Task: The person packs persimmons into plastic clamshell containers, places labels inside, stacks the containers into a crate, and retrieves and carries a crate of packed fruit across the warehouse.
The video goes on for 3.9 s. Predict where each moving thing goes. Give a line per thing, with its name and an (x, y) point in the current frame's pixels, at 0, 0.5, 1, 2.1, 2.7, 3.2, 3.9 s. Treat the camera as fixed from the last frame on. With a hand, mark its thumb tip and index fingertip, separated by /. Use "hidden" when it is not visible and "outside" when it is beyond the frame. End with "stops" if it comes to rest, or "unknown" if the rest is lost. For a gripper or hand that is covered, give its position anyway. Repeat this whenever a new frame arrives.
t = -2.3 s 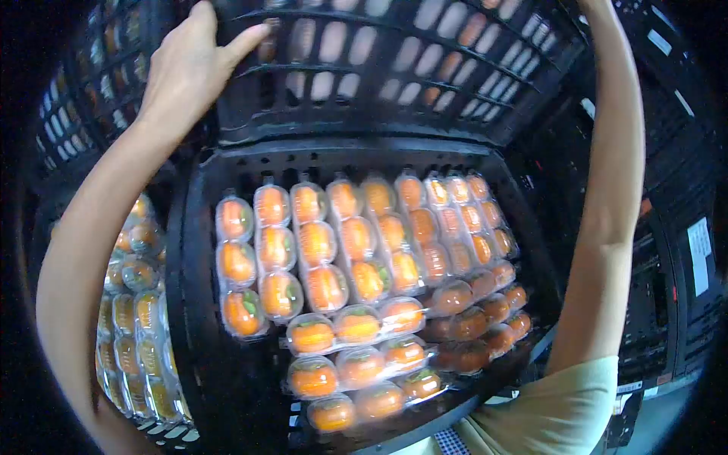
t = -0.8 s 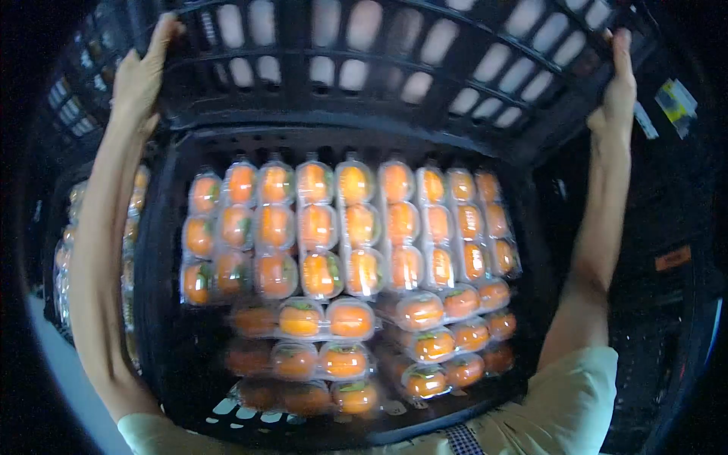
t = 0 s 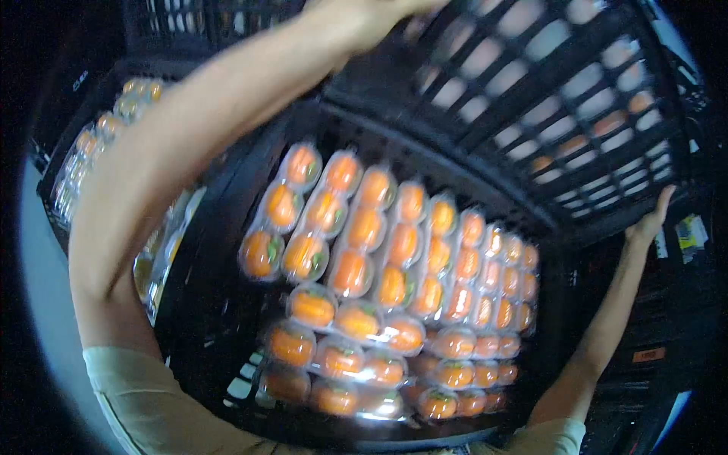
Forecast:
black crate of packed persimmons: (537, 86) (542, 52) (531, 38) (615, 259) (674, 364) outside outside

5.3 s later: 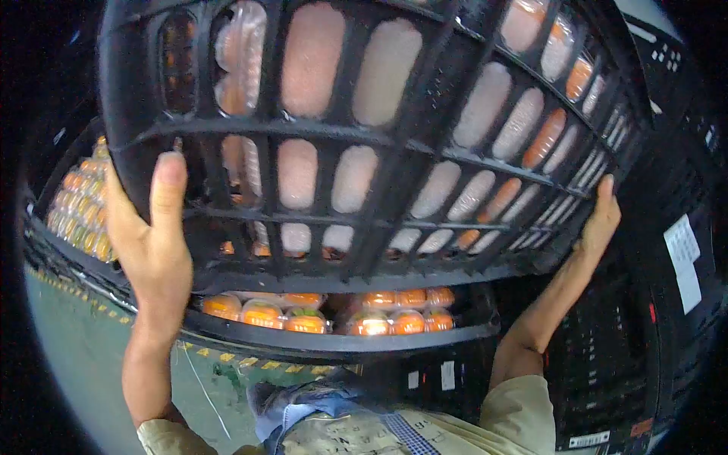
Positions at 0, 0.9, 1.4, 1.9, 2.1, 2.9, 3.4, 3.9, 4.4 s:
black crate of packed persimmons: (375, 136) (267, 372) (210, 297) (254, 362) (222, 377) outside outside hidden hidden
left hand: (161, 156)/(154, 130) (84, 165)/(93, 150) (88, 175)/(96, 165) unknown
right hand: (608, 174)/(597, 170) (596, 429)/(602, 384) (587, 413)/(604, 374) (599, 378)/(604, 356) (598, 379)/(606, 354) (638, 361)/(632, 321) (693, 283)/(685, 250) (681, 373)/(667, 380) unknown

